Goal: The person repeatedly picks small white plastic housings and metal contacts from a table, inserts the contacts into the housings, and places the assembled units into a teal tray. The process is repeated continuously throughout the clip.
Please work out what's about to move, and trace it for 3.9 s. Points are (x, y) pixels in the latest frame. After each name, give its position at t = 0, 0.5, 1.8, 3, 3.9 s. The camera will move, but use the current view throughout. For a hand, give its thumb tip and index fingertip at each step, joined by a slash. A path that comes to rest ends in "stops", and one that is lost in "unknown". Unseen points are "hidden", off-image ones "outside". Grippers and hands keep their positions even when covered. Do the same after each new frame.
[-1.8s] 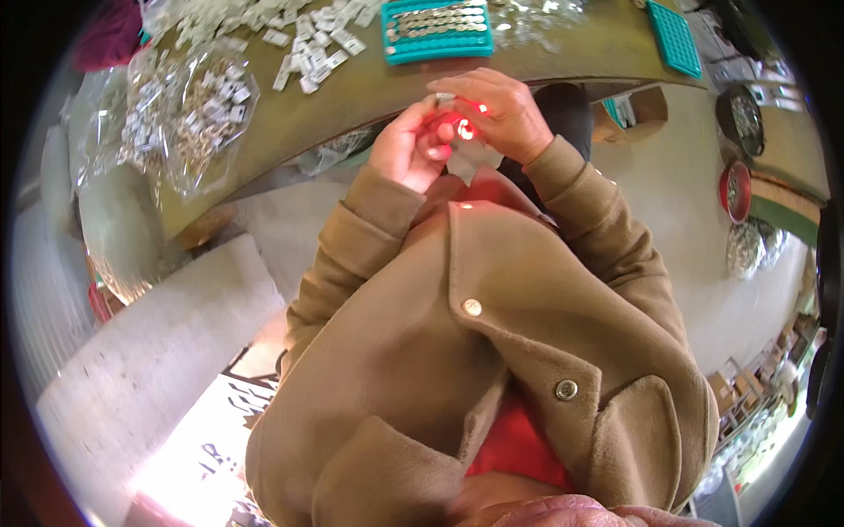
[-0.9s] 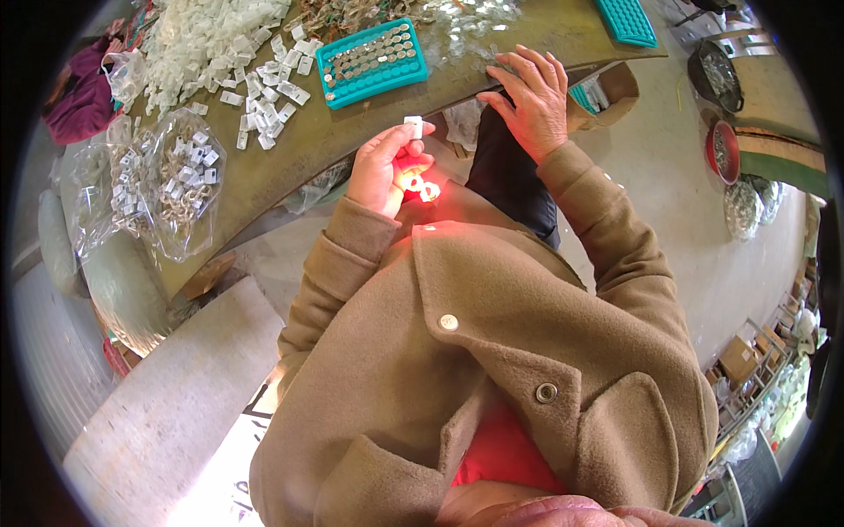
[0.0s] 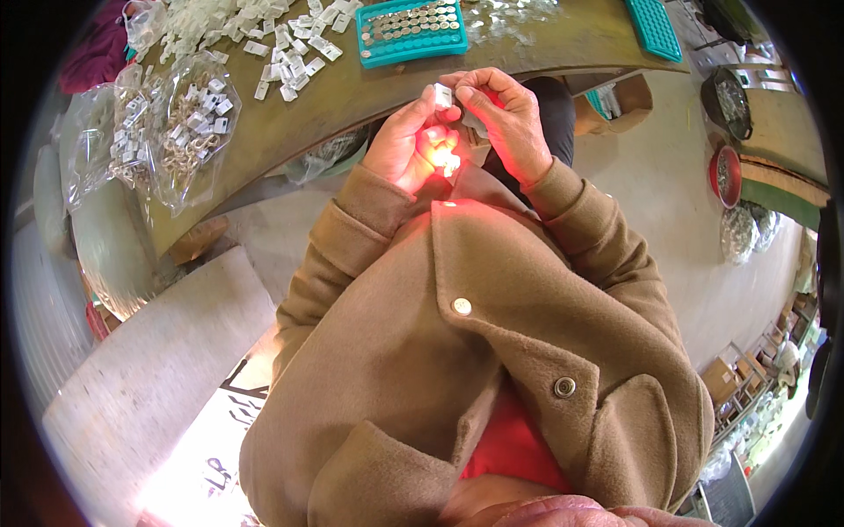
white battery housing with LED wire: (443, 96) (441, 97) (404, 103) hidden hidden
coiled LED wire with green circuit board: hidden hidden outside (434, 81) (388, 117)
left hand: (420, 89)/(448, 99) (432, 90)/(447, 100) (410, 72)/(423, 79) (419, 65)/(418, 64) (298, 96)/(278, 84)
right hand: (464, 87)/(455, 83) (453, 95)/(448, 90) outside (422, 54)/(426, 56) (399, 94)/(403, 95)

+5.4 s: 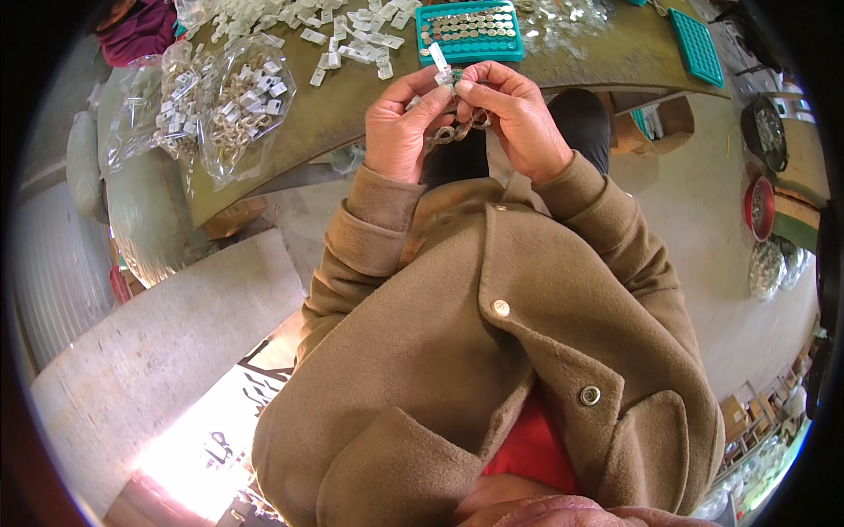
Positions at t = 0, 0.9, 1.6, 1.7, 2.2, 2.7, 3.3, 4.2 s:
white battery housing with LED wire: (414, 104) hidden (425, 121) (426, 121) (452, 113) (468, 121) (464, 104) (465, 110)
coiled LED wire with green circuit board: (459, 128) (464, 117) (479, 145) (483, 141) (493, 100) (511, 122) (504, 105) (506, 118)
white hinged plastic housing: (442, 69) (459, 67) (435, 76) (439, 78) (459, 67) (480, 77) (476, 61) (480, 59)
silver button cell batteries: hidden hidden hidden hidden hidden hidden (499, 30) (481, 71)
left hand: (441, 90)/(439, 69) (456, 85)/(455, 74) (427, 80)/(445, 72) (426, 78)/(446, 72) (456, 82)/(467, 77) (476, 91)/(486, 87) (473, 74)/(483, 71) (478, 80)/(484, 71)
right hand: (465, 84)/(463, 88) (465, 88)/(465, 87) (479, 80)/(483, 73) (479, 80)/(482, 73) (523, 37)/(526, 33) (517, 31)/(512, 26) (509, 34)/(502, 27) (489, 76)/(494, 63)

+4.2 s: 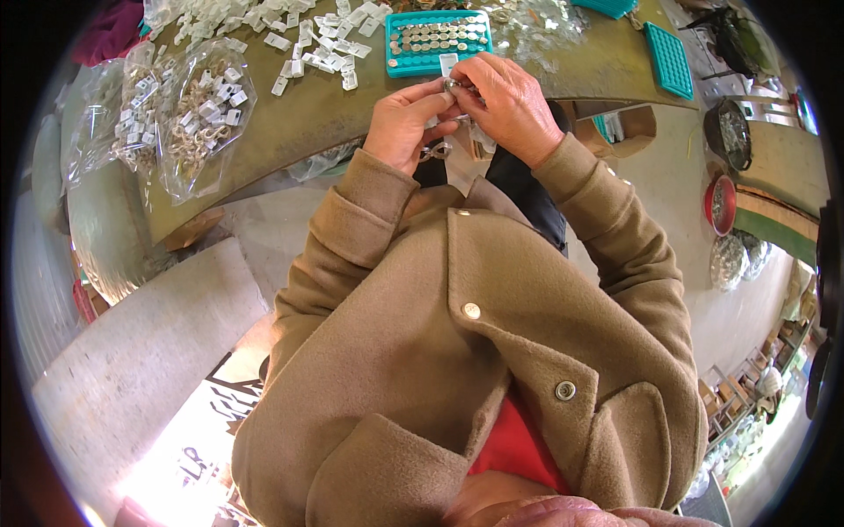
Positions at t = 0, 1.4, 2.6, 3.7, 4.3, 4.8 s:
white battery housing with LED wire: (431, 124) (429, 152) (435, 147) (442, 140) (441, 153) (457, 156)
coiled LED wire with green circuit board: (472, 132) (463, 121) (463, 126) (481, 143) (487, 163) (504, 142)
white hinged plastic housing: (450, 71) (446, 75) (451, 76) (464, 97) (463, 108) (482, 126)
silver button cell batteries: (451, 84) hidden (447, 92) (462, 114) hidden hidden
left hand: (447, 93)/(452, 83) (441, 93)/(445, 87) (446, 97)/(452, 90) (443, 107)/(458, 103) (445, 100)/(461, 107) (472, 119)/(481, 123)
right hand: (459, 90)/(465, 77) (466, 87)/(461, 86) (463, 88)/(461, 83) (464, 94)/(447, 104) (464, 126)/(452, 93) (492, 135)/(491, 108)

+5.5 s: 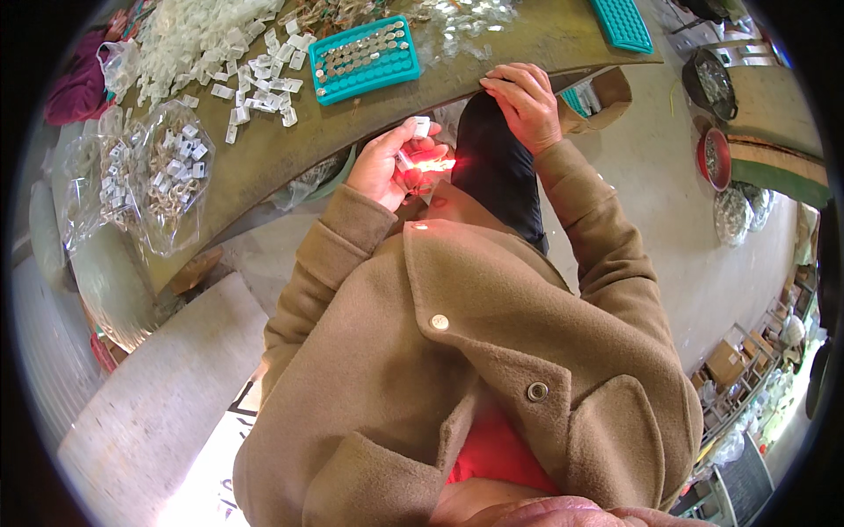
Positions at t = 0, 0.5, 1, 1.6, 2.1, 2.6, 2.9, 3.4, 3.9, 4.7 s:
white battery housing with LED wire: (404, 161) (406, 159) (398, 187) (386, 172) (376, 161) (328, 157) hidden hidden hidden hidden
coiled LED wire with green circuit board: (438, 165) (441, 157) (410, 161) (396, 161) (406, 152) (347, 145) hidden hidden hidden hidden
white hinged plastic housing: (421, 126) (419, 126) (400, 127) (391, 127) (389, 130) (322, 154) hidden hidden hidden hidden
left hand: (406, 119)/(429, 128) (405, 121)/(435, 126) (384, 121)/(404, 125) (378, 123)/(398, 131) (378, 123)/(386, 127) (316, 113)/(332, 114) (189, 135)/(191, 125) (192, 139)/(183, 129) (343, 111)/(354, 102) (355, 120)/(369, 117)
right hand: (495, 90)/(488, 80) (502, 69)/(499, 65) (423, 119)/(417, 113) (406, 124)/(408, 120) (403, 122)/(398, 117) (424, 13)/(427, 10) (412, 10)/(416, 4) (414, 7)/(415, 4) (409, 6)/(408, 2) outside

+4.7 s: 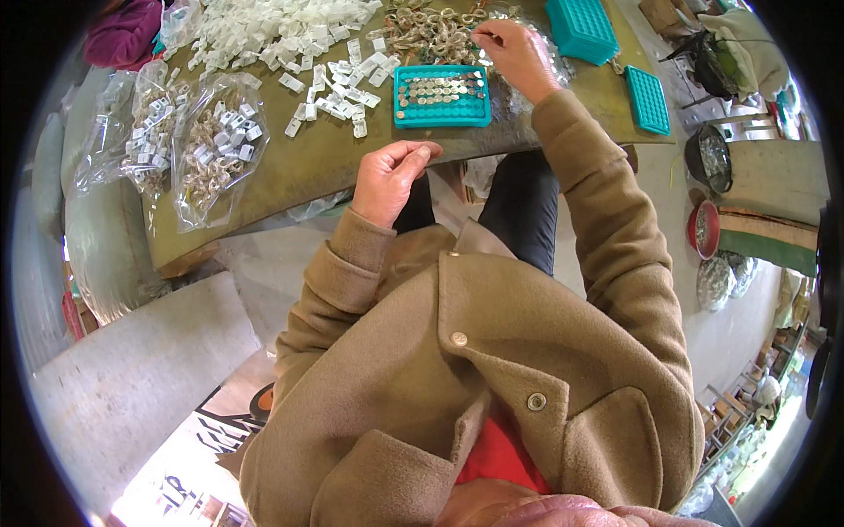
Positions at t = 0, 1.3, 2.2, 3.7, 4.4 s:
coiled LED wire with green circuit board: (472, 36) (378, 117) (384, 115) (405, 171) (408, 170)
coiled LED wire bundle: hidden (368, 127) (347, 150) (316, 152) (316, 152)
left hand: (428, 149)/(438, 150) (355, 116)/(369, 108) (348, 136)/(349, 136) (398, 151)/(398, 147) (349, 139)/(339, 134)
right hand: (479, 39)/(478, 33) (391, 105)/(391, 107) (380, 106)/(380, 93) (405, 141)/(404, 139) (408, 156)/(411, 156)

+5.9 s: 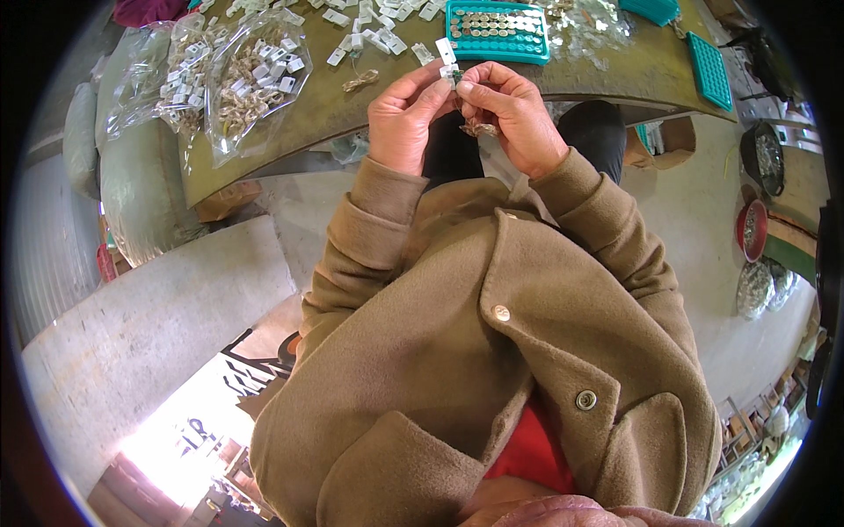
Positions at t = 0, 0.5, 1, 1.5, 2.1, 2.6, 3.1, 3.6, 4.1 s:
coiled LED wire with green circuit board: (477, 128) (485, 117) (490, 91) (485, 88) (517, 102) (522, 109) (522, 103) (516, 91) (510, 101)
white hinged plastic housing: (448, 61) (456, 61) (447, 68) (452, 66) (487, 64) (495, 65) (495, 56) (492, 45) (496, 52)
left hand: (442, 83)/(442, 63) (455, 77)/(456, 72) (437, 73)/(447, 68) (433, 71)/(447, 66) (483, 82)/(491, 77) (490, 82)/(498, 80) (488, 73)/(497, 72) (487, 62)/(494, 60) (490, 77)/(496, 68)
right hand: (465, 83)/(464, 86) (466, 86)/(463, 86) (479, 80)/(484, 72) (477, 76)/(483, 68) (548, 32)/(550, 31) (535, 38)/(541, 36) (538, 29)/(535, 20) (530, 34)/(533, 28) (504, 71)/(509, 64)

